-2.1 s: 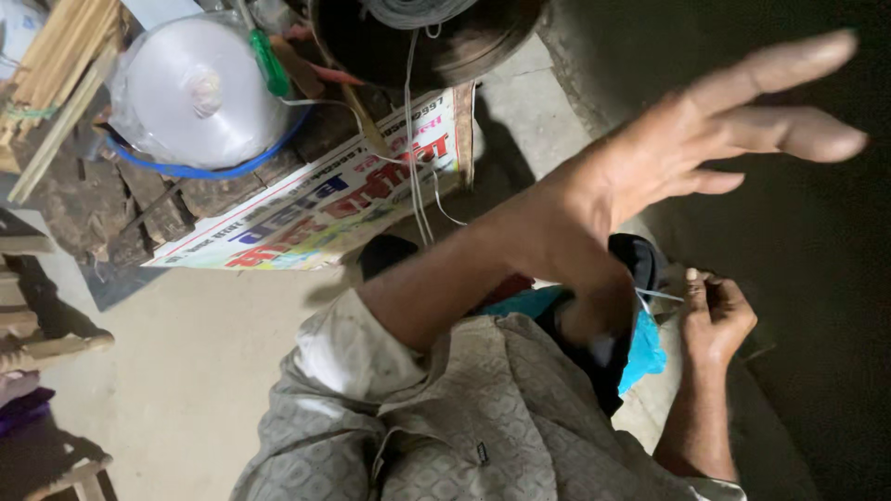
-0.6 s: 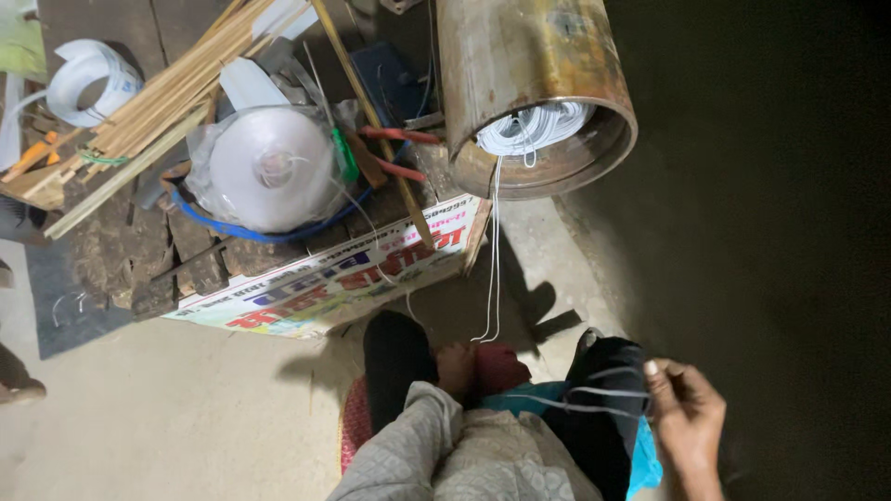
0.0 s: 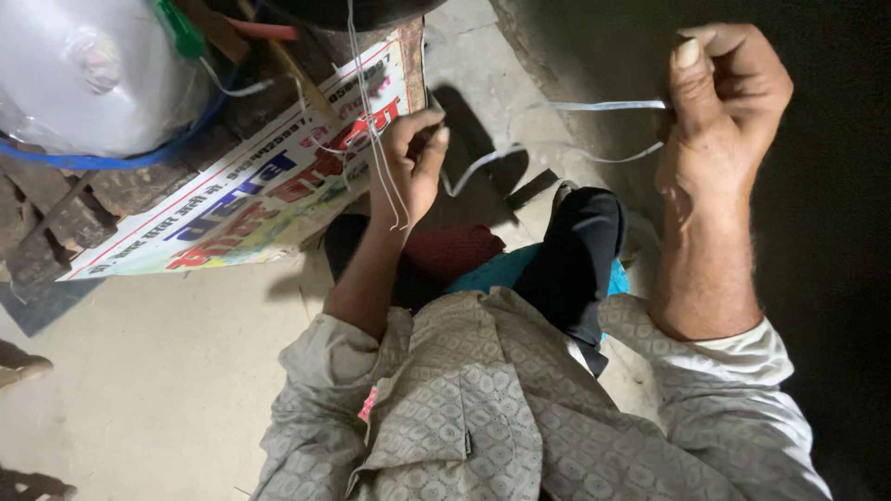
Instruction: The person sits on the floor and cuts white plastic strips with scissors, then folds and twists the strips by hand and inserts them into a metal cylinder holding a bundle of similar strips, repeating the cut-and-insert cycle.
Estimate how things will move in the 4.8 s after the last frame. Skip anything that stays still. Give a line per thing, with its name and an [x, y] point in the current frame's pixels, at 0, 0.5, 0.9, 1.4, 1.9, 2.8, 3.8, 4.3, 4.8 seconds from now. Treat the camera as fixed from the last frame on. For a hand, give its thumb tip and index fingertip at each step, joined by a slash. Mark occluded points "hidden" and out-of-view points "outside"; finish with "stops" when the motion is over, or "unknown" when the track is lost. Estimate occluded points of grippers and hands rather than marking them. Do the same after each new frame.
white plastic strip: [557, 107] [568, 116] [568, 104] [522, 198] [553, 114] [530, 139] [525, 112] [498, 108] outside
left hand: [444, 134]/[439, 116] [549, 107]/[551, 102] [466, 99]/[474, 121] [483, 140]/[476, 124] [556, 142]/[537, 92] [530, 148]/[529, 121] [512, 132]/[512, 106] [480, 115]/[476, 99] [392, 80]/[383, 56]
right hand: [684, 49]/[683, 49] [602, 74]/[604, 97] [675, 113]/[660, 127] [612, 98]/[596, 109] [555, 126]/[569, 118] [524, 144]/[545, 132] [525, 118]/[541, 110] [508, 117]/[514, 111] outside

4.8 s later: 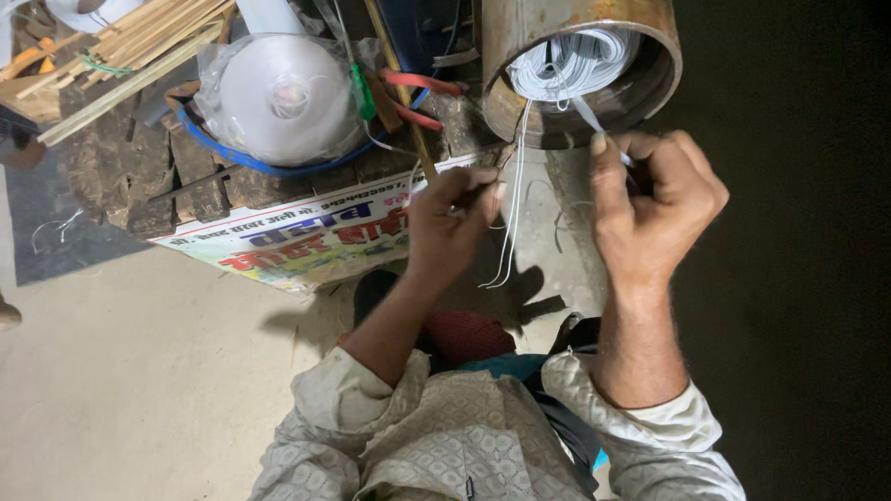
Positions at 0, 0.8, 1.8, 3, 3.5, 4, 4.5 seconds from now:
white plastic strip: [590, 120] [572, 111] [549, 131] [564, 153] [559, 150] [566, 153] [561, 165]
doubled white wire: [518, 188] [518, 188] [509, 229] [534, 217] [530, 181] [514, 198] [530, 229]
left hand: [499, 190]/[497, 173] [564, 175]/[515, 91] [554, 117]/[582, 31] [532, 176]/[536, 150] [558, 270]/[557, 248] [491, 196]/[531, 163] [522, 225]/[527, 205]
right hand: [609, 149]/[617, 162] [603, 132]/[611, 141] [561, 129]/[567, 130] [556, 186]/[577, 158] [556, 214]/[574, 171] [571, 206]/[574, 186] [575, 210]/[577, 191]

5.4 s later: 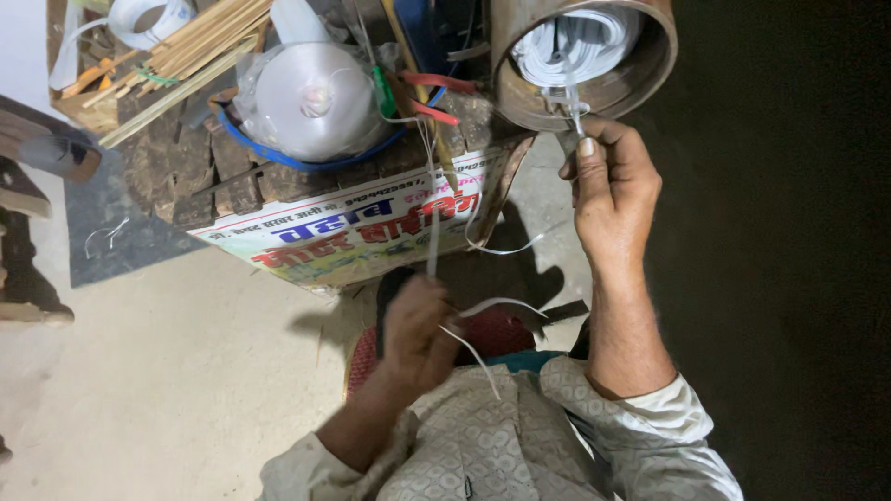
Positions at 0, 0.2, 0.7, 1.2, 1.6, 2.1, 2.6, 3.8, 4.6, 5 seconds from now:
white plastic strip: [575, 111] [582, 112] [582, 123] [585, 120] [586, 132] [569, 118] [592, 96] [562, 118] [547, 133] [585, 116]
doubled white wire: [433, 264] [304, 134] [361, 24] [374, 38] stops
left hand: [453, 320]/[447, 319] [382, 198]/[367, 210] [340, 18]/[336, 20] [496, 151]/[497, 135] [581, 150]/[579, 104] [556, 145]/[555, 106] [564, 151]/[563, 112] [530, 160]/[526, 131] [526, 196]/[517, 191] [520, 153]/[535, 155]
right hand: [586, 143]/[580, 135] [591, 139]/[594, 125] [575, 165]/[581, 144] [597, 168]/[592, 156] [589, 193]/[612, 155] [586, 156]/[599, 133] [604, 125]/[590, 129] [559, 127]/[551, 116] [539, 158]/[545, 165] [642, 165]/[606, 172]

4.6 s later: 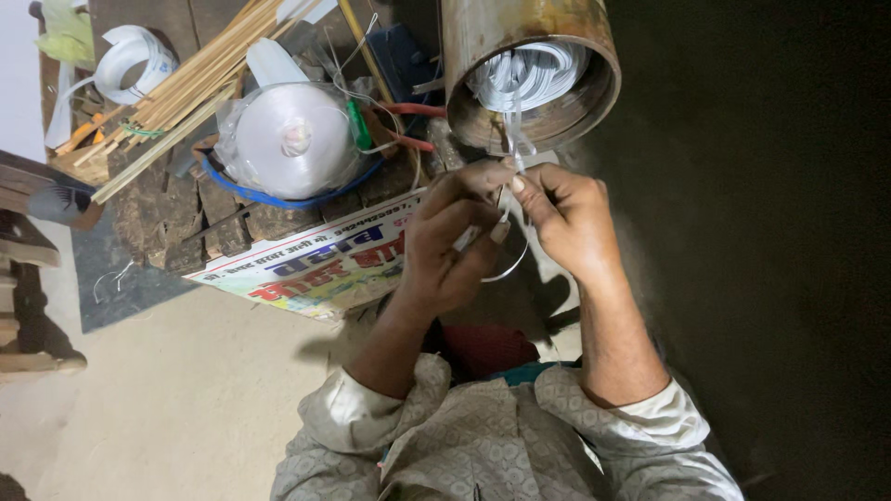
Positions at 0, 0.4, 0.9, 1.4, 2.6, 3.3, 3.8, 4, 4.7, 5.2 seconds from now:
white plastic strip: [517, 160] [548, 145] [538, 174] [537, 179] [527, 152] [523, 157] [525, 205] [526, 205] [524, 195] [515, 164]
left hand: [499, 228]/[490, 223] [491, 184]/[505, 184] [500, 171]/[510, 177] [536, 271]/[536, 278] [511, 156]/[526, 172] [508, 153]/[517, 178] [572, 68]/[558, 106] [576, 66]/[549, 104] [549, 101]/[526, 142] [487, 175]/[498, 177]
right hand: [514, 183]/[521, 188] [605, 193]/[573, 200] [626, 308]/[601, 319] [564, 232]/[563, 205] [574, 197]/[552, 220] [542, 216]/[525, 233] [516, 231]/[509, 260] [521, 234]/[513, 264] [524, 222]/[522, 254] [526, 242]/[507, 247]

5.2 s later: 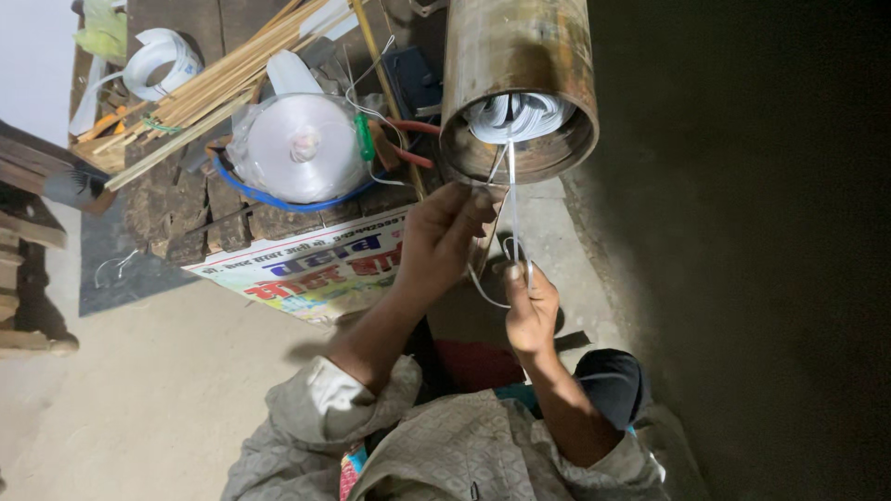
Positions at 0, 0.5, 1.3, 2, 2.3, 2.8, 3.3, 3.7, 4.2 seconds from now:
white plastic strip: [511, 195] [507, 205] [499, 193] [497, 211] [495, 215] [508, 206] [522, 188] [535, 190] [512, 201]
left hand: [481, 204]/[492, 206] [506, 197]/[503, 190] [484, 236]/[482, 227] [472, 257]/[476, 243] [477, 256]/[483, 240] [481, 258]/[484, 247] [481, 272]/[489, 246] [485, 265]/[491, 249] [507, 265]/[502, 258]
right hand: [517, 269]/[498, 272] [498, 289]/[491, 264] [549, 278]/[546, 278] [503, 266]/[493, 261] [519, 289]/[506, 284] [537, 454]/[501, 370] [533, 227]/[540, 198] [541, 221]/[559, 187] [520, 239]/[515, 213]

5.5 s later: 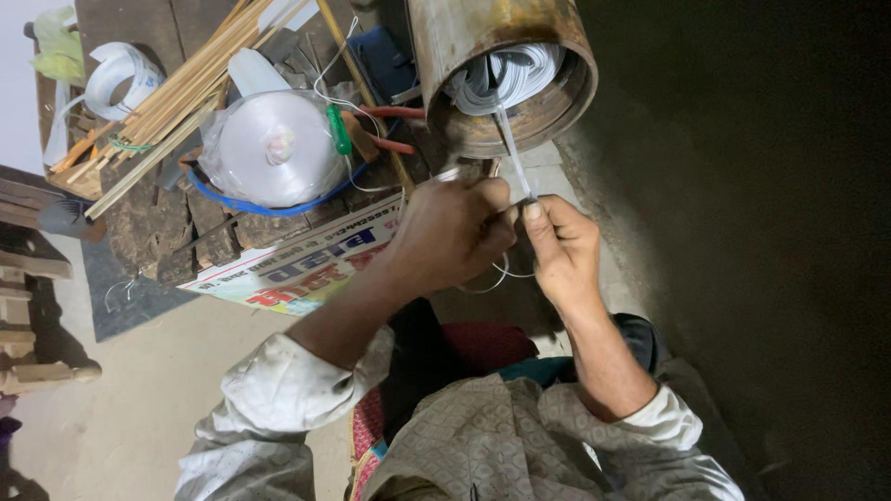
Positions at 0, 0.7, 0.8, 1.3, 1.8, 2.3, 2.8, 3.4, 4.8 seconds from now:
white plastic strip: [521, 174] [524, 182] [523, 181] [526, 182] [522, 195] [506, 155] [503, 181] [425, 153] [434, 144]
left hand: [510, 226]/[494, 211] [507, 193]/[503, 171] [510, 192]/[504, 171] [520, 195]/[542, 183] [515, 220]/[513, 201] [467, 144]/[477, 139] [463, 152]/[471, 154] [400, 134]/[401, 121] [385, 175]/[395, 185]
right hand: [531, 211]/[516, 225] [554, 195]/[541, 225] [552, 195]/[538, 225] [547, 195]/[547, 229] [534, 220]/[516, 214] [517, 176]/[504, 184] [535, 234]/[520, 245] [433, 218]/[442, 211] [436, 214]/[446, 208]

